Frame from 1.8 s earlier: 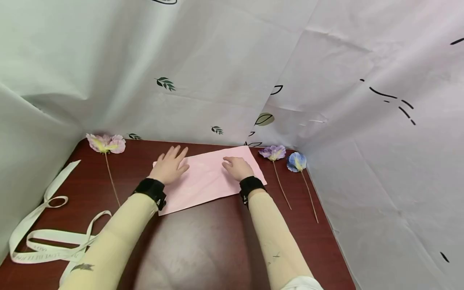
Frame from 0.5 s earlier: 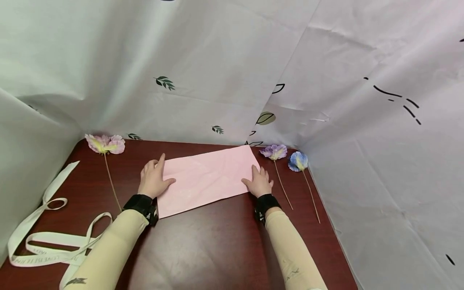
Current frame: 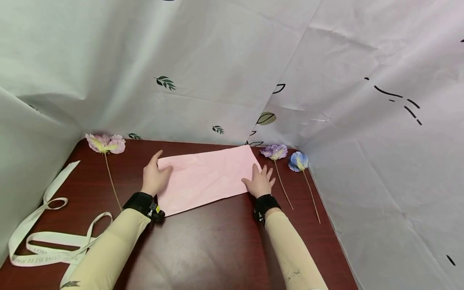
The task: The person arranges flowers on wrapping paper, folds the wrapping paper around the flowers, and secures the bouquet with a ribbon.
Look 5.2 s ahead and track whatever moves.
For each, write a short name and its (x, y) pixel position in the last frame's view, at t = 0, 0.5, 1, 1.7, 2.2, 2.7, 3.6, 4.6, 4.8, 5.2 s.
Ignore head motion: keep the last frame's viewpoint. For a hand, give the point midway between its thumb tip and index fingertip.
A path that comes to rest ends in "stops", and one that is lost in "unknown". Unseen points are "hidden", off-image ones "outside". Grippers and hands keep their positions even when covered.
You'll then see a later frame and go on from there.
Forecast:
pink and light blue wrapping paper: (210, 178) (211, 175) (211, 178) (206, 175) (211, 189) (214, 191) (211, 197) (211, 198) (211, 199) (209, 194)
left hand: (164, 158) (166, 161) (182, 172) (197, 203) (205, 201) (207, 203) (202, 204) (204, 209) (204, 209) (204, 204)
right hand: (249, 171) (237, 184) (232, 184) (234, 184) (238, 178) (274, 165) (266, 175) (243, 152) (241, 153) (241, 149)

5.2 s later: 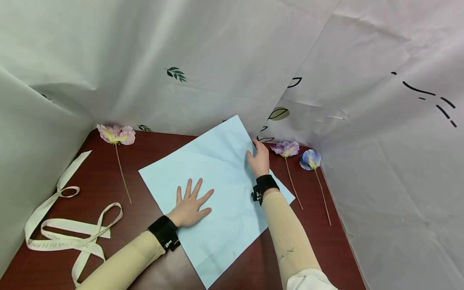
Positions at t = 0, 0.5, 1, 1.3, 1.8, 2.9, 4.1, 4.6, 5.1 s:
pink and light blue wrapping paper: (217, 190) (213, 183) stops
purple artificial flower: (286, 152) (286, 152) (286, 152) (286, 152) (286, 152) (286, 152) (286, 152) (293, 136) (230, 134)
left hand: (211, 201) (210, 194) (208, 192) (206, 190) (195, 187) stops
right hand: (252, 146) (220, 183) (228, 180) (228, 181) (229, 182) (237, 176) (296, 182) (285, 170) (231, 164)

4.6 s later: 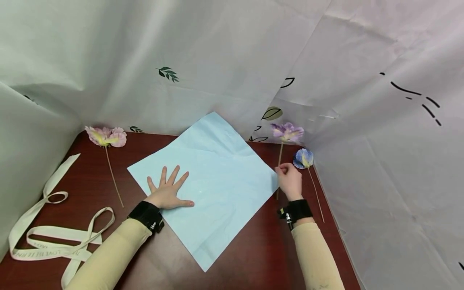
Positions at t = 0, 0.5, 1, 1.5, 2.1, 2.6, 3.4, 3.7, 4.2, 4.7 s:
purple artificial flower: (286, 135) (224, 134) (226, 141) (221, 140) stops
right hand: (279, 169) (225, 164) (221, 162) (216, 161) (216, 163) (215, 162) (216, 162) (218, 162) (232, 163) (262, 166)

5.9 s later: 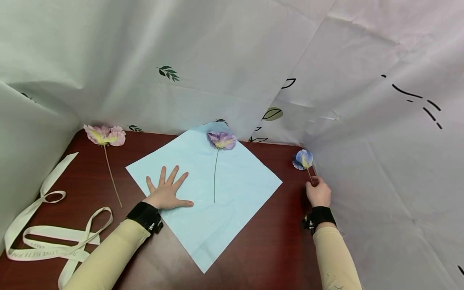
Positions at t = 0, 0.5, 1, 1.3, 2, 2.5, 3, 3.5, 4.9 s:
blue artificial flower: (304, 162) (304, 163) (304, 162) (304, 162) (304, 163) (306, 161) (305, 150) (256, 138) (209, 125)
right hand: (314, 181) (319, 183) (320, 185) (319, 186) (313, 190) (308, 187) (297, 178) (251, 170) (209, 161)

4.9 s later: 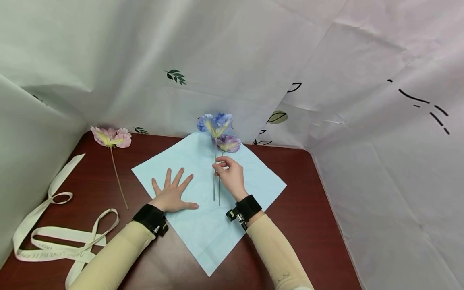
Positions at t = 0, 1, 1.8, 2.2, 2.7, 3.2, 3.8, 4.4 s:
blue artificial flower: (215, 128) (217, 141) (215, 142) (212, 141) (210, 140) (201, 146) (191, 150) (210, 136)
right hand: (214, 164) (217, 171) (217, 172) (217, 172) (216, 172) (215, 172) (204, 179) (209, 173)

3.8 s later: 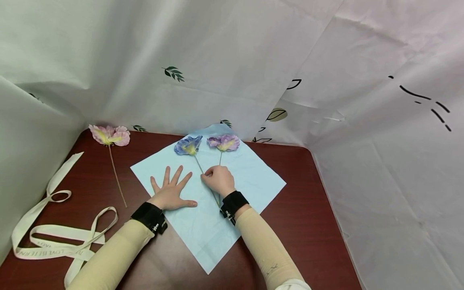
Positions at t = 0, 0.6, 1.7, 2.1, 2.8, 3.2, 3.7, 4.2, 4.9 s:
blue artificial flower: (189, 148) (209, 134) (215, 141) stops
right hand: (203, 177) (208, 171) (218, 172) (217, 173) (238, 174) (243, 180) (241, 185) stops

